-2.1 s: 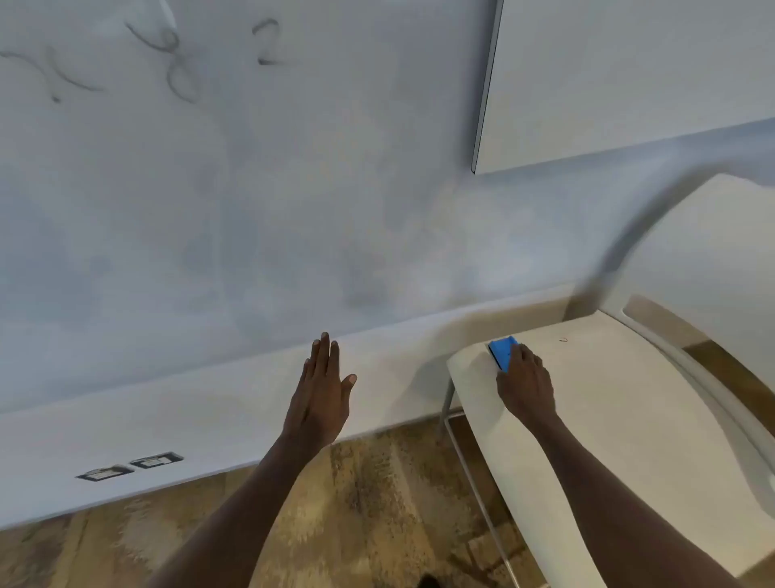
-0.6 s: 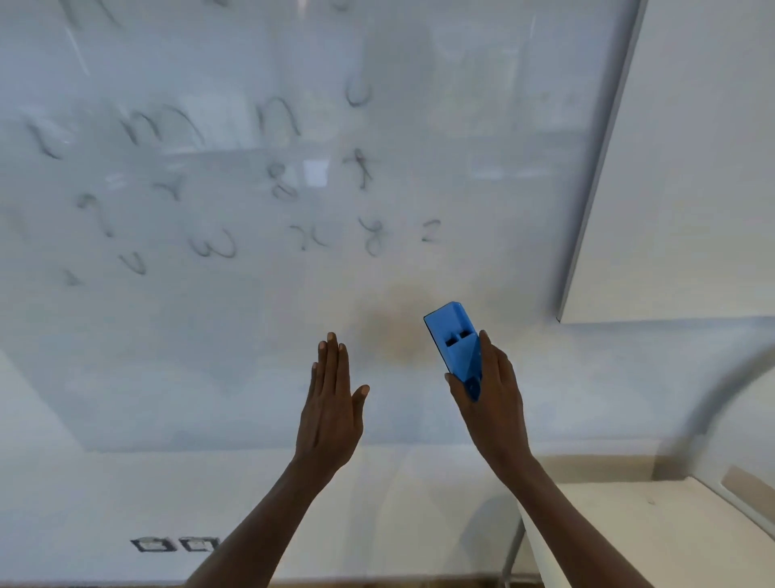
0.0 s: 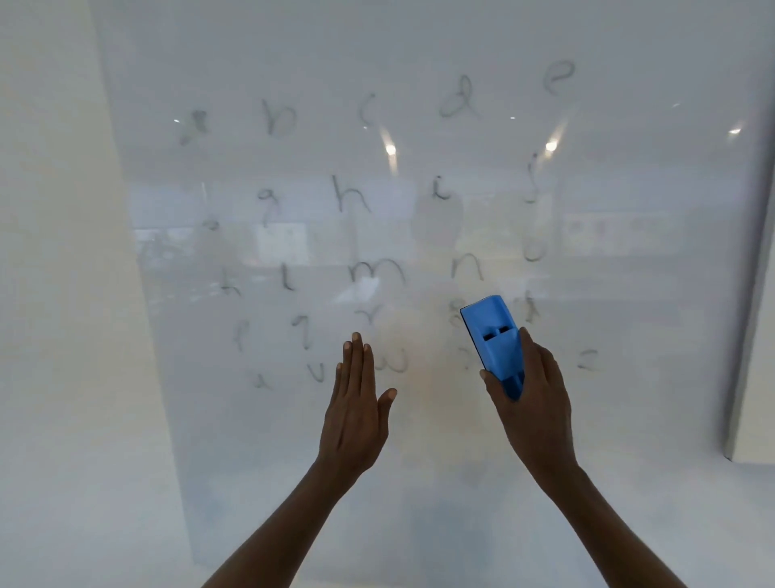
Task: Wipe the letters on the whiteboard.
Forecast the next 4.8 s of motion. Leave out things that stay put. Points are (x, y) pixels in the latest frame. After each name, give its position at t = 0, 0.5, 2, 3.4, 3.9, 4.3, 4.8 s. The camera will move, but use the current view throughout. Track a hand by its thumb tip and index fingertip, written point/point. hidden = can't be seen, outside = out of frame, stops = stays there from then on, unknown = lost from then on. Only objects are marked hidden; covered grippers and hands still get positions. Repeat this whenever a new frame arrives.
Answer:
blue whiteboard eraser: (498, 342) (376, 266) (252, 241) (169, 159) (245, 164) (272, 157) (227, 288)
left hand: (387, 384)/(359, 343) (285, 315)/(260, 278) (201, 260)/(179, 228) (201, 260)/(177, 229) (200, 259)/(174, 229) (196, 273)/(177, 242) (194, 276)/(178, 244)
right hand: (483, 373)/(524, 329) (376, 299)/(401, 253) (268, 253)/(252, 230) (175, 181)/(164, 147) (254, 186)/(244, 151) (270, 178)/(273, 146) (244, 307)/(223, 288)

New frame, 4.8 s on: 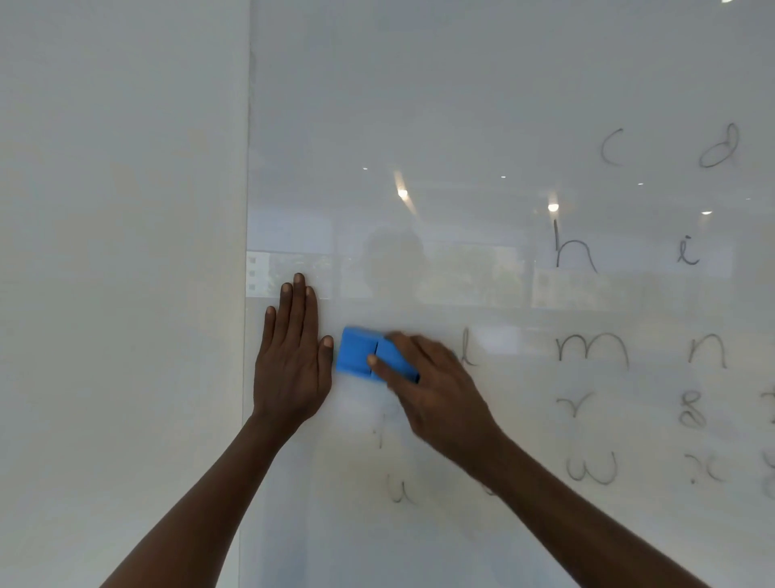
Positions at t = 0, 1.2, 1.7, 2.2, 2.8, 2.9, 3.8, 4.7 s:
blue whiteboard eraser: (380, 358) (485, 333) (383, 457) (508, 370) (527, 391) (464, 406) (551, 447) (403, 521)
left hand: (322, 334)/(303, 287) (323, 340)/(300, 293) (325, 403)/(302, 357) (324, 404)/(299, 359) (324, 404)/(300, 360) (324, 404)/(299, 360) (351, 429)/(319, 387) (354, 431)/(319, 387)
right hand: (402, 386)/(379, 358) (469, 363)/(486, 328) (396, 481)/(379, 454) (522, 397)/(527, 363) (501, 419)/(526, 389) (456, 434)/(470, 401) (551, 478)/(564, 444) (425, 542)/(405, 511)

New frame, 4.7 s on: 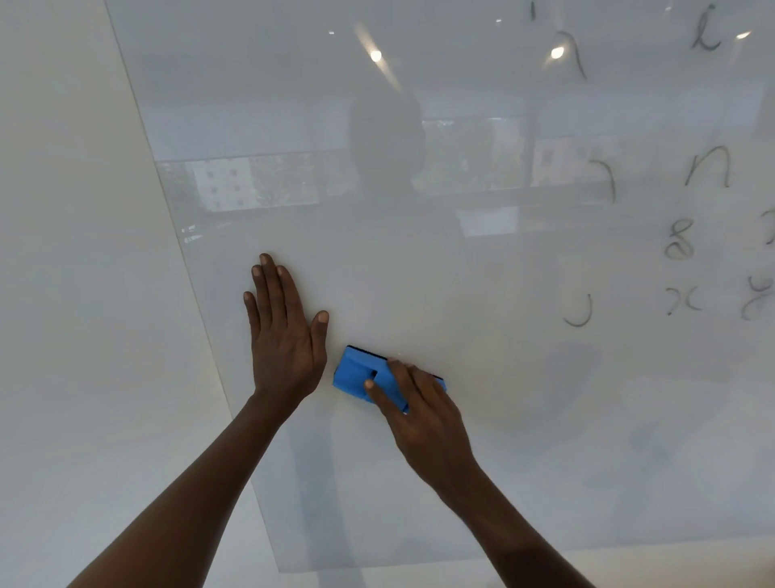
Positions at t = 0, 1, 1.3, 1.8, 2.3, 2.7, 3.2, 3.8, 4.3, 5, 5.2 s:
blue whiteboard eraser: (379, 381) (726, 241) (690, 184) (555, 216) (774, 172) (729, 190) (534, 330) (693, 296) (746, 307) (595, 269) (656, 245)
left hand: (317, 305)/(272, 265) (459, 256)/(415, 211) (461, 257)/(418, 210) (460, 259)/(416, 212) (459, 258)/(418, 212) (460, 258)/(417, 212) (476, 286)/(436, 243) (482, 294)/(437, 258) (481, 294)/(438, 258) (511, 293)/(477, 253) (563, 280)/(524, 239)
right hand: (403, 396)/(379, 372) (697, 252)/(747, 226) (645, 198)/(689, 168) (564, 245)/(563, 206) (741, 197)/outside (691, 227)/(730, 184) (541, 361)/(543, 326) (683, 326)/(703, 289) (714, 313)/(756, 295) (609, 295)/(605, 262) (665, 277)/(665, 239)

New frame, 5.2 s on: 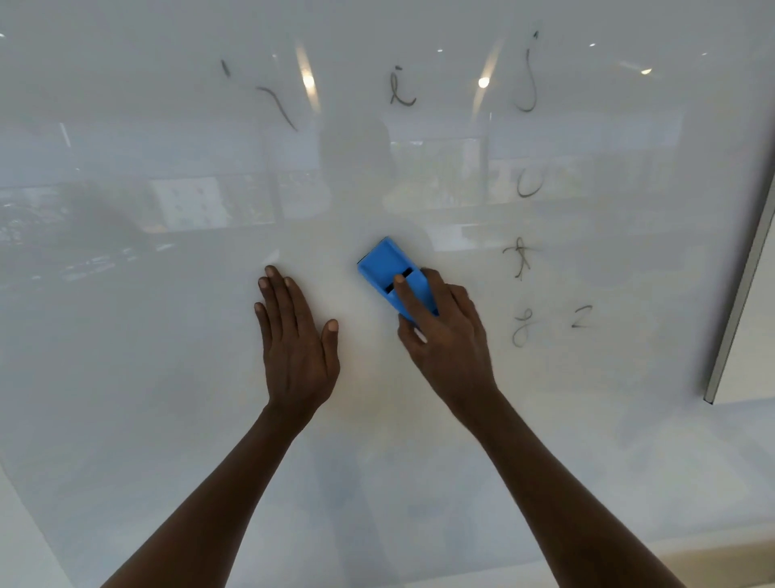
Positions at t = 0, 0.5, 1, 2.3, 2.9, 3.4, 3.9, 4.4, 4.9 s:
blue whiteboard eraser: (400, 281) (583, 258) (582, 326) (609, 290) (357, 244) (238, 160) (267, 43) (454, 77) (210, 136)
left hand: (326, 315)/(282, 276) (336, 309)/(285, 276) (335, 308)/(283, 276) (334, 310)/(284, 275) (311, 298)/(262, 262) (211, 212)/(146, 168) (217, 214)/(150, 169) stops
right hand: (410, 311)/(407, 275) (567, 287)/(598, 246) (557, 344)/(594, 317) (583, 294)/(621, 276) (345, 277)/(361, 238) (250, 202)/(245, 150) (281, 89)/(277, 14) (428, 101)/(469, 56) (216, 184)/(213, 123)

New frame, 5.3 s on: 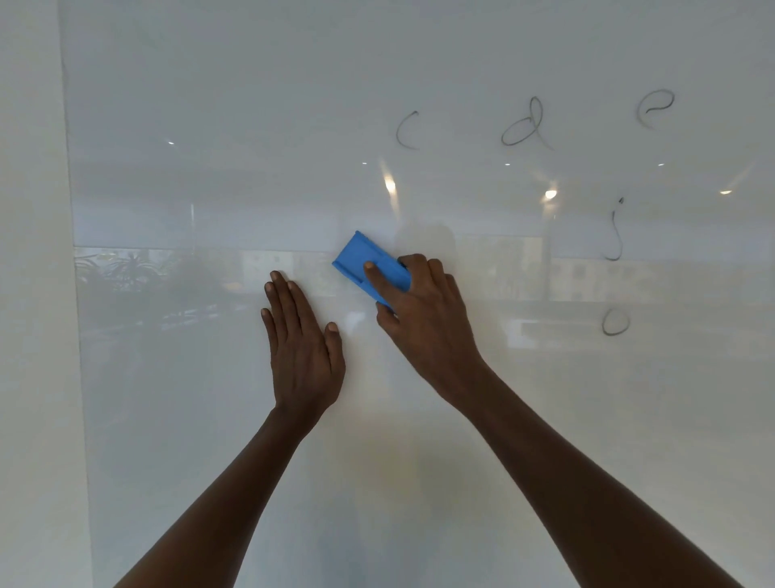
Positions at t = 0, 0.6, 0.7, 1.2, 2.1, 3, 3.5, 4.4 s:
blue whiteboard eraser: (377, 272) (618, 207) (657, 222) (638, 243) (683, 318) (561, 345) (630, 164) (615, 104)
left hand: (327, 321)/(287, 283) (372, 318)/(321, 283) (393, 322)/(343, 285) (428, 331)/(383, 290) (431, 332)/(384, 290) (431, 332)/(384, 287) (428, 272)/(374, 216) (427, 269)/(374, 212)
right hand: (391, 299)/(383, 257) (605, 241)/(638, 193) (634, 252)/(673, 204) (603, 269)/(637, 229) (661, 351)/(698, 306) (578, 370)/(571, 333) (629, 195)/(638, 145) (582, 118)/(619, 75)

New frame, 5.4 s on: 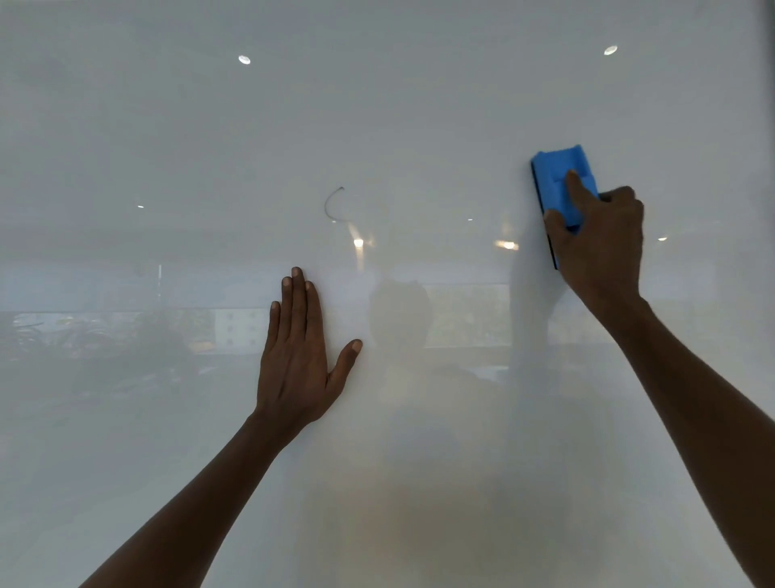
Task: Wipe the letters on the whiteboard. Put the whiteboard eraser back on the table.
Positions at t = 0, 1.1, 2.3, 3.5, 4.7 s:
blue whiteboard eraser: (566, 196) (276, 252) (321, 334) outside outside
left hand: (352, 337)/(304, 282) (298, 330)/(250, 279) (275, 425)/(234, 369) outside outside
right hand: (553, 214)/(579, 176) (279, 277)/(274, 231) (329, 370)/(323, 328) outside outside

